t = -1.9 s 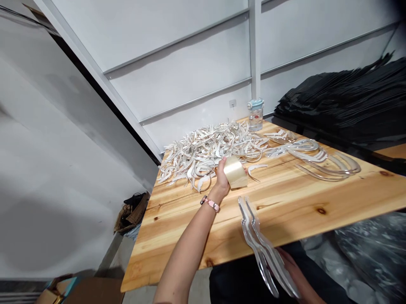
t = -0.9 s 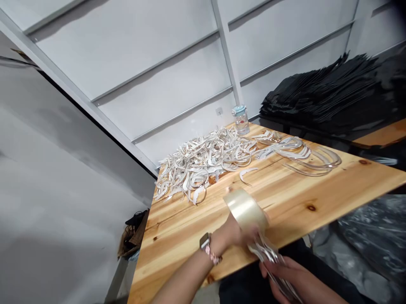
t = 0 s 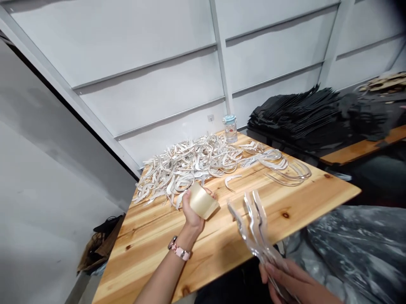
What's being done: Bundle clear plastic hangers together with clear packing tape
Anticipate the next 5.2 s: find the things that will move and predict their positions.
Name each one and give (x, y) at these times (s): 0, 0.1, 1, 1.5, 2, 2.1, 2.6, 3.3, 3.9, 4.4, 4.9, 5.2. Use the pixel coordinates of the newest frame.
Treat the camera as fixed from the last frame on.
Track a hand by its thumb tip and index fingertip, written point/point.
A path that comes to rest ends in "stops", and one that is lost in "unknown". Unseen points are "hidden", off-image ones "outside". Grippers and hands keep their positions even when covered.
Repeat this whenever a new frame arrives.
bundle of wavy silvery plastic strips: (260, 241) (276, 224) (259, 152) (261, 155) (261, 155) (261, 155) (261, 154) (265, 153) (257, 157) stops
bunch of curved clear plastic strips: (292, 174) (292, 174) (292, 174) (292, 174) (292, 174) (292, 174) (292, 174) (292, 174) (292, 174) (292, 174) (292, 174) (287, 180)
left hand: (190, 188)/(205, 188) (192, 188)/(206, 188) (194, 187)/(206, 188) (195, 187)/(205, 186) (196, 186)/(206, 186) (196, 186)/(207, 186) (195, 187)/(207, 188) (198, 187)/(209, 190) (199, 188)/(213, 193) stops
right hand: (264, 259)/(262, 279) (276, 244)/(272, 260) (244, 146)/(240, 148) (247, 150)/(243, 151) (249, 150)/(243, 151) (247, 149)/(240, 151) (245, 147)/(239, 150) (241, 149)/(236, 152) (265, 165)/(269, 161) (269, 163)/(271, 161) (269, 161)/(272, 162) (269, 167)/(268, 168)

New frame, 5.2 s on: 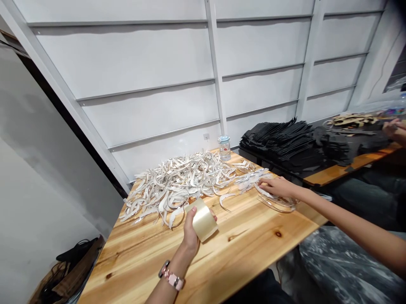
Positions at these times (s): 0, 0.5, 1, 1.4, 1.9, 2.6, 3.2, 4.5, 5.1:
right hand: (261, 186)/(260, 187) (256, 182)/(257, 179) (259, 175)/(258, 171) (254, 175)/(254, 173) (258, 174)/(260, 174) unknown

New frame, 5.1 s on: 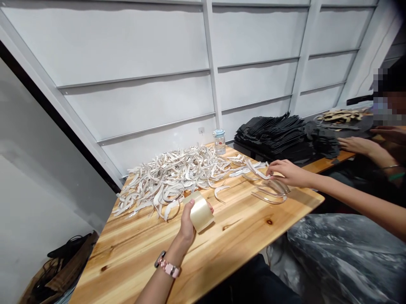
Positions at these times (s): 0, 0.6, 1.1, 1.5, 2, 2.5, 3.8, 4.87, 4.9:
bunch of curved clear plastic strips: (270, 186) (276, 190) (272, 187) (269, 190) (271, 191) (270, 191) (267, 194) (265, 193) (265, 192)
right hand: (270, 180)/(267, 179) (296, 198)/(280, 195) (286, 187)/(279, 187) (281, 198)/(270, 192) (275, 199)/(276, 196) (278, 191)/(272, 192) (275, 200)/(269, 197) (279, 202)/(270, 198) (279, 201)/(271, 197)

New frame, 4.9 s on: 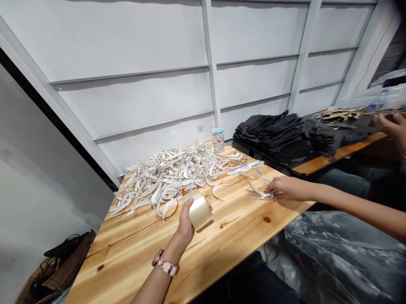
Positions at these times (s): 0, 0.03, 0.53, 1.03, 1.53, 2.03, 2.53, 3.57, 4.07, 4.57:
bunch of curved clear plastic strips: (263, 191) (263, 190) (264, 190) (265, 191) (264, 190) (261, 190) (261, 185) (268, 184) stops
right hand: (277, 200)/(268, 197) (278, 199)/(270, 196) (271, 193)/(269, 195) (277, 186)/(269, 191) (282, 194)/(280, 193) (272, 198)/(270, 196) (271, 196)/(270, 193) (204, 180)/(207, 185) (207, 181)/(210, 187) (209, 179)/(211, 184)

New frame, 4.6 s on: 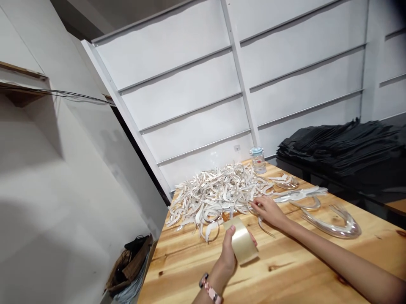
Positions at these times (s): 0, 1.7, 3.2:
roll of clear packing tape: (244, 242) (239, 235) (239, 235)
single thin shiny curved strip: hidden (225, 160) (175, 184)
left hand: (231, 222)/(250, 235) (217, 226)/(227, 246) (171, 192)/(183, 219)
right hand: (251, 203)/(253, 208) (237, 161)/(236, 153) (238, 186)/(240, 185)

